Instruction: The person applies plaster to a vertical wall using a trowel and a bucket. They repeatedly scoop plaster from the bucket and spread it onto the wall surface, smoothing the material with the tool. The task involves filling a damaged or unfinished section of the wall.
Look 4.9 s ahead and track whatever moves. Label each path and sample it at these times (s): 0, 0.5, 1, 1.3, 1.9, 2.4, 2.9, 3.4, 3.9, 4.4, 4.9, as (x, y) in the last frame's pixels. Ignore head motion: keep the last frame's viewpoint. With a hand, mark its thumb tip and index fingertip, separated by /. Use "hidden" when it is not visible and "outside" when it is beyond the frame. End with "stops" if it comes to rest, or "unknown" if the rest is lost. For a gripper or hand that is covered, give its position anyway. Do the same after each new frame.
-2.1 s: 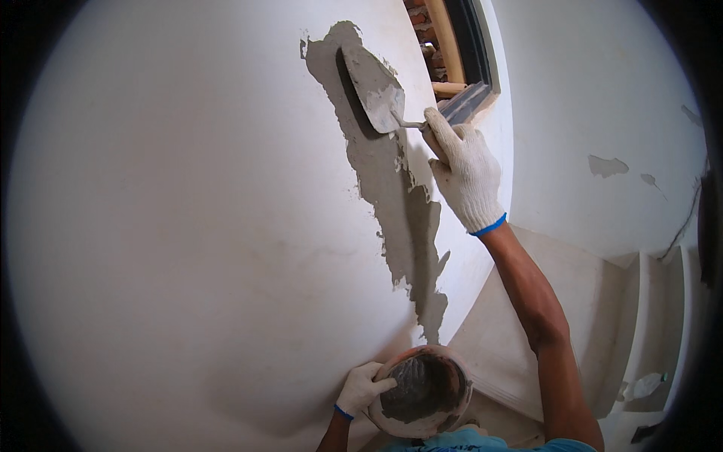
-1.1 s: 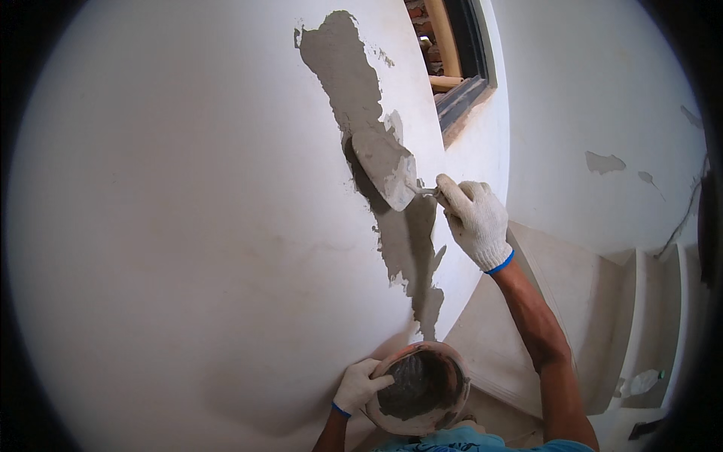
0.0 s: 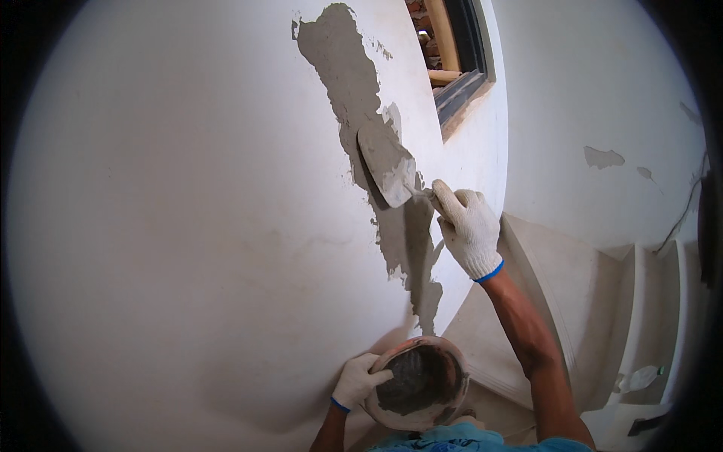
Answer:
metal trowel with wooden handle: (393, 177) (384, 151) (379, 142) (408, 179) (400, 175) (407, 173) (403, 163) (405, 145) (397, 126) (407, 89) (406, 92)
right hand: (446, 214)/(435, 183) (440, 192)/(427, 157) (440, 188)/(425, 151) (454, 224)/(446, 189) (446, 225)/(440, 188) (452, 206)/(452, 176) (454, 176)/(458, 161) (459, 151)/(463, 144) (452, 113)/(449, 104) (462, 88)/(460, 78) (460, 91)/(460, 85)

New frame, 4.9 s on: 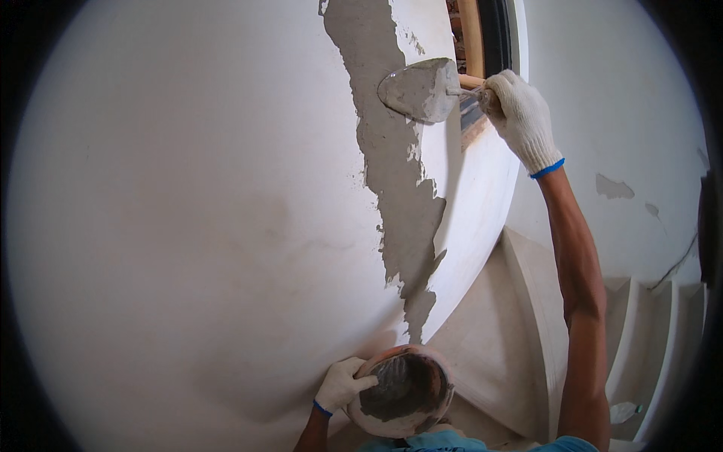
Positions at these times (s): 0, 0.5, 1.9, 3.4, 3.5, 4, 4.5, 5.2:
metal trowel with wooden handle: (432, 92) (433, 100) (407, 160) (420, 165) (412, 160) (415, 161) (411, 151) (409, 118)
right hand: (488, 99)/(490, 93) (486, 119)/(489, 110) (436, 209)/(450, 199) (442, 218)/(457, 214) (438, 210)/(453, 207) (441, 213)/(458, 213) (435, 204)/(453, 204) (436, 165)/(455, 172)

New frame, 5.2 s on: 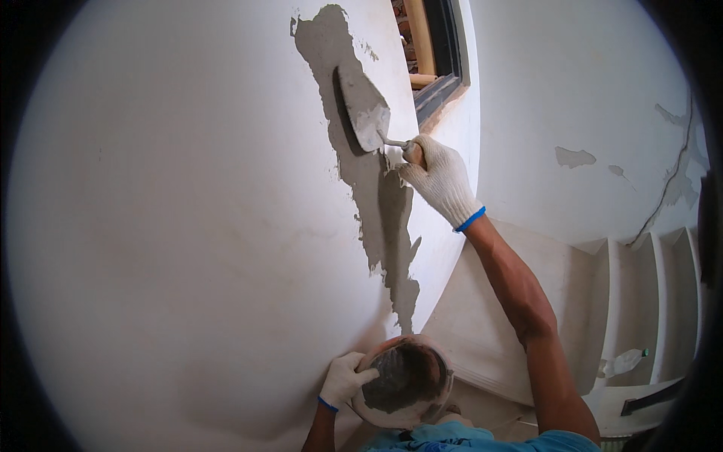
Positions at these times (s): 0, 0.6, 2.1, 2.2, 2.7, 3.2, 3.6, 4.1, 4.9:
metal trowel with wooden handle: (369, 119) (363, 106) hidden hidden hidden hidden outside (493, 446) (561, 403)
orange plaster bucket: (401, 382) (399, 381) (449, 350) (453, 349) (463, 342) (464, 331) (465, 334) (463, 332) (444, 344)
left hand: (377, 373)/(371, 366) (376, 373)/(371, 365) (403, 342)/(402, 338) (407, 340)/(408, 333) (416, 329)/(413, 325) (410, 322)/(407, 320) (408, 328)/(400, 327) (410, 325)/(410, 319) (414, 327)/(413, 324)
right hand: (398, 157)/(417, 160) (400, 147)/(418, 146) outside outside outside outside (506, 448)/(498, 450) (502, 444)/(496, 446) (531, 440)/(546, 425)

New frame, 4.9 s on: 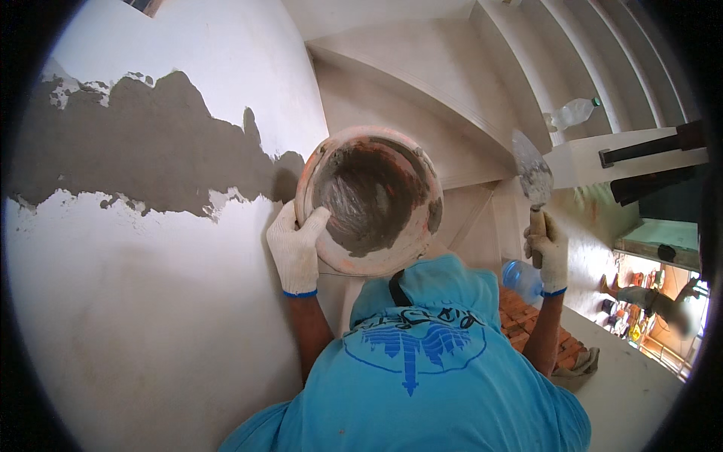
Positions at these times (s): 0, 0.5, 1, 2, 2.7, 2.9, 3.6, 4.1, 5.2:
metal trowel with wooden handle: (535, 184) (386, 188) (388, 181) (376, 194) (370, 184) (368, 201) (384, 206) (378, 214) (389, 214)
right hand: (531, 235)/(534, 211) (442, 201)/(430, 185) (448, 205)/(436, 187) (418, 212)/(415, 200) (421, 191)/(417, 180) (422, 205)/(411, 191) (433, 219)/(431, 207) (430, 216)/(424, 207) (434, 231)/(427, 222)

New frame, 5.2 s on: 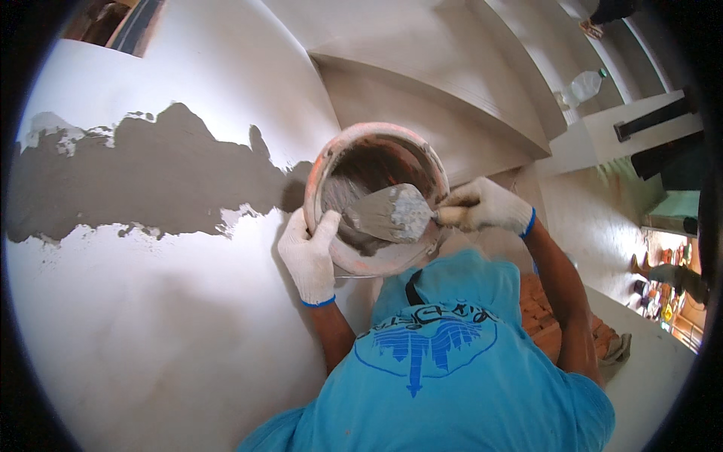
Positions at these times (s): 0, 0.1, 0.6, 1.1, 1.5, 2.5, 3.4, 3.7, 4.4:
metal trowel with wooden handle: (404, 214) (411, 209) (414, 213) (428, 192) (425, 199) (426, 203) (426, 207) (426, 209) (420, 216)
right hand: (451, 227)/(444, 218) (461, 233)/(449, 221) (457, 244)/(449, 234) (465, 239)/(457, 228) (461, 237)/(453, 225) (465, 243)/(460, 234) (462, 239)/(459, 234) (461, 237)/(457, 229) (460, 244)/(459, 227)

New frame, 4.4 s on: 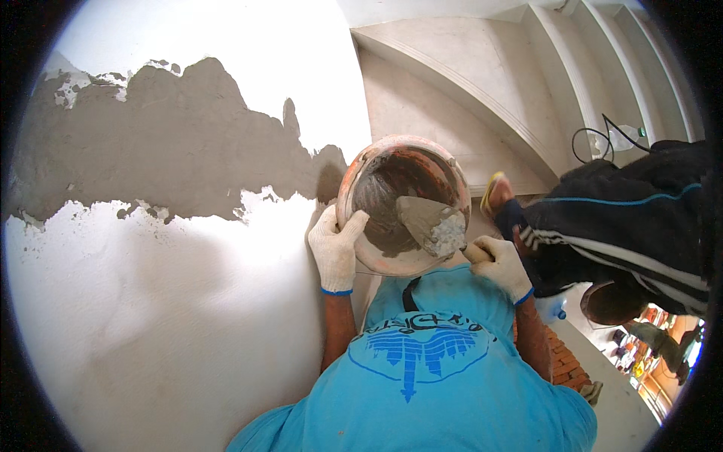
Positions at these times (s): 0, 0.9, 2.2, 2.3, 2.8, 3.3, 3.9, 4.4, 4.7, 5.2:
metal trowel with wooden handle: (441, 231) (441, 223) (455, 242) (459, 239) (460, 214) (459, 206) (346, 61) hidden hidden hidden
orange plaster bucket: (403, 206) (403, 208) (416, 214) (417, 216) (415, 210) (411, 214) (401, 215) (405, 228) stops
left hand: (362, 215)/(358, 214) (364, 213)/(359, 213) (366, 217)/(361, 218) (368, 217)/(364, 217) (367, 217)/(361, 209) (364, 227)/(360, 217) (359, 230)/(351, 219) (364, 243)/(357, 232) stops
right hand: (474, 268)/(475, 250) (467, 257)/(472, 256) (483, 281)/(488, 261) (483, 279)/(488, 260) (494, 283)/(477, 259) (504, 270)/(483, 249) (442, 206)/(390, 123) unknown

